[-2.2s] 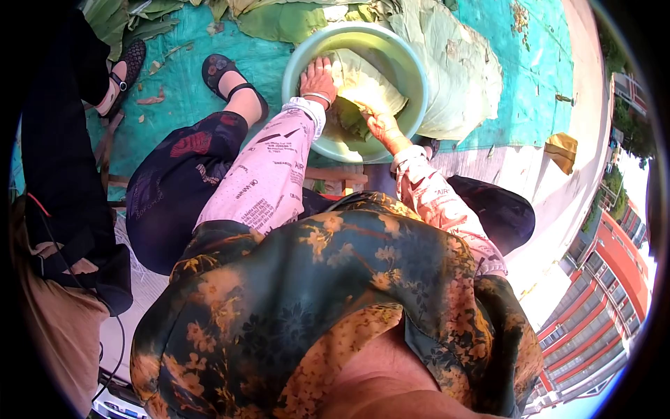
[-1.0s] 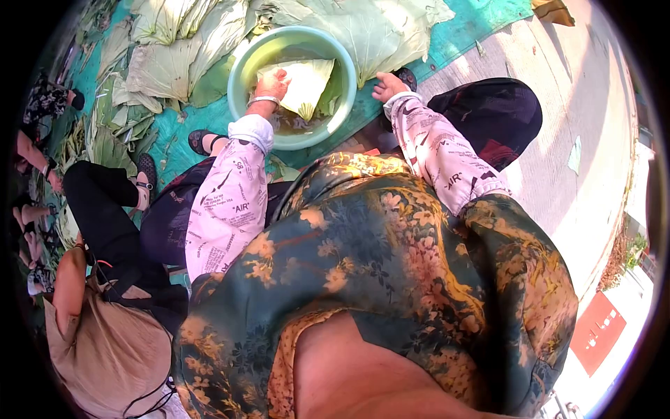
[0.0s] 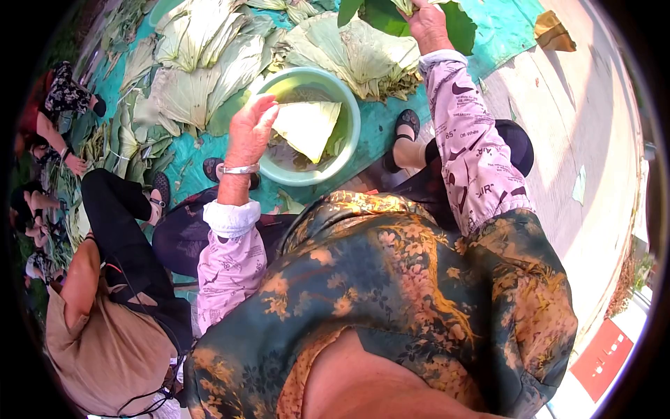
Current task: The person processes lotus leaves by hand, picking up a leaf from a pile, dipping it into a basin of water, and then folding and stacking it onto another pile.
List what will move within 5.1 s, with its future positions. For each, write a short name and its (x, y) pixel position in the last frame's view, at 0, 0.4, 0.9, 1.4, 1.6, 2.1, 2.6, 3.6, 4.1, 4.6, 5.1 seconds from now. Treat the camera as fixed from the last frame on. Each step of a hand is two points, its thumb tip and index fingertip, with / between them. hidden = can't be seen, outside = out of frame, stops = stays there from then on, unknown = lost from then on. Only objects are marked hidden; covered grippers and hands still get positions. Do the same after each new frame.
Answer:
folded lotus leaf, green with a pale underside: (308, 128) (308, 128) (308, 128) (302, 132) (312, 132) (301, 117) (287, 112) (299, 111) (290, 115) (315, 98) (302, 93)
pale fan-shaped lotus leaf: (398, 17) outside (409, 21) (324, 56) stops
left hand: (276, 110)/(274, 98) (291, 122)/(290, 108) (307, 123)/(306, 109) (271, 121)/(266, 114) (276, 125)/(271, 120) (282, 135)/(277, 130) (297, 149)/(294, 143) (319, 139)/(314, 135) (296, 144)/(295, 145) (267, 144)/(266, 145) (258, 134)/(242, 135)
right hand: outside (412, 1)/outside (407, 57)/(404, 55) (337, 103)/(338, 103) (333, 138)/(315, 125) (311, 139)/(301, 124) (306, 119)/(299, 100) (320, 132)/(317, 123) (290, 107)/(285, 102) (302, 73)/(302, 72) (293, 67)/(291, 62)

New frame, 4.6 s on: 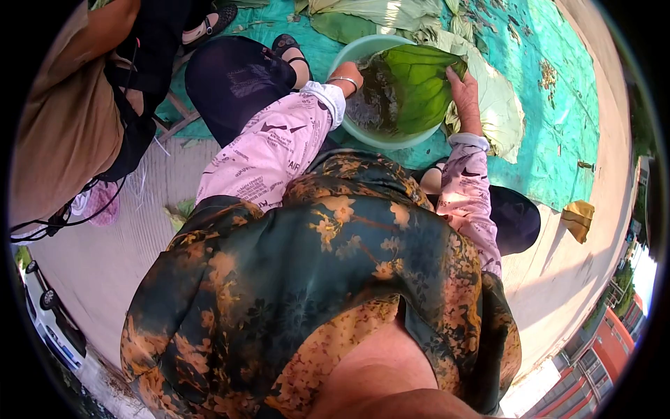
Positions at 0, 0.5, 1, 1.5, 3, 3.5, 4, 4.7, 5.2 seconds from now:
folded lotus leaf, green with a pale underside: (421, 86) (425, 75) (428, 77) (433, 77) (438, 85) (415, 94) (415, 95) (407, 99) (404, 99)
left hand: (356, 74)/(353, 75) (364, 62)/(349, 49) (363, 50)/(360, 46) (371, 53)/(371, 50) (376, 52)/(376, 56) (386, 67)/(384, 69) (390, 66)/(386, 65) (396, 60)/(386, 67) (395, 72)/(390, 72)
right hand: (448, 69)/(446, 67) (462, 64)/(460, 59) (471, 62)/(466, 59) (477, 64)/(473, 61) (493, 75)/(491, 73) (448, 69)/(452, 57) (402, 70)/(401, 63) stops

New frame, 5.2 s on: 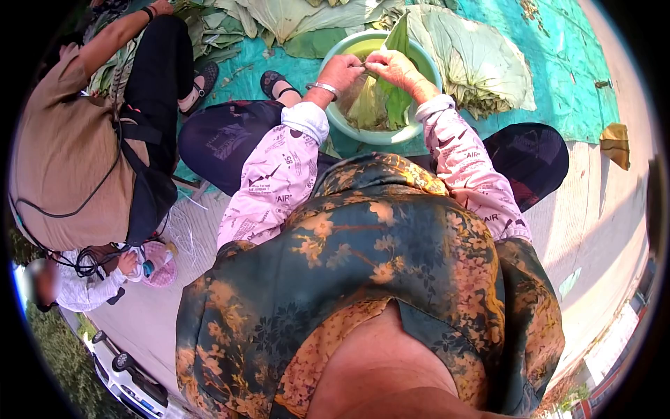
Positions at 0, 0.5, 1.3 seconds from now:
folded lotus leaf, green with a pale underside: (385, 91) (384, 91) (370, 88)
left hand: (364, 69)/(360, 71) (365, 64)/(362, 63) (356, 82)/(351, 80)
right hand: (368, 66)/(369, 63) (371, 65)/(368, 64) (363, 79)/(362, 75)

